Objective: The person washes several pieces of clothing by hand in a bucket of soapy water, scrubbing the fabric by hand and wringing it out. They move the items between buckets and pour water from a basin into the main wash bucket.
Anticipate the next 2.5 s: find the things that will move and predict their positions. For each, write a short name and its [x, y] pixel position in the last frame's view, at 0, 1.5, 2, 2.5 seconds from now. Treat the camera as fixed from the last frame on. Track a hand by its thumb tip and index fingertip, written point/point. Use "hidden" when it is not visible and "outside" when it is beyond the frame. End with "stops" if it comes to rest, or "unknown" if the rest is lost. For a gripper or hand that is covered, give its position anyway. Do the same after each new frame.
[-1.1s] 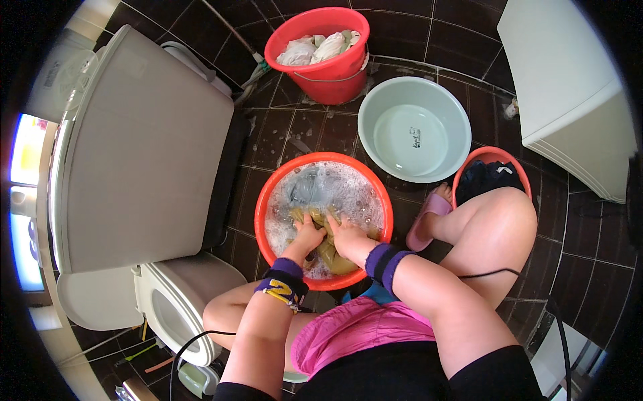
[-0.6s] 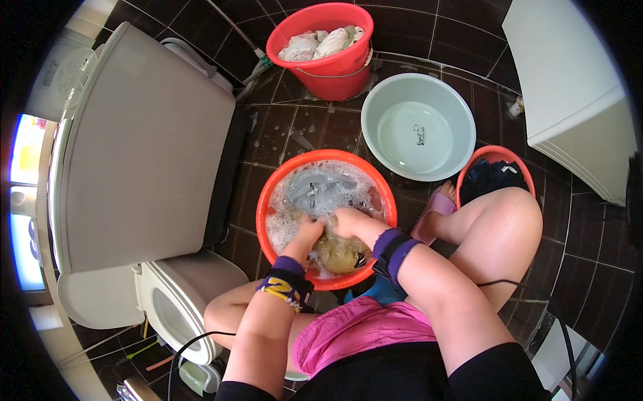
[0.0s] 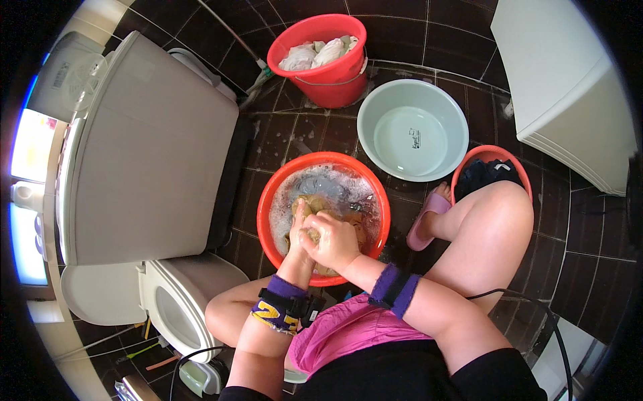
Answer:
left hand: [298, 204]/[316, 202] [316, 232]/[283, 219] [314, 245]/[300, 226] [291, 210]/[316, 211]
right hand: [300, 236]/[307, 230] [339, 225]/[326, 190] [342, 232]/[340, 226] [320, 233]/[310, 218]

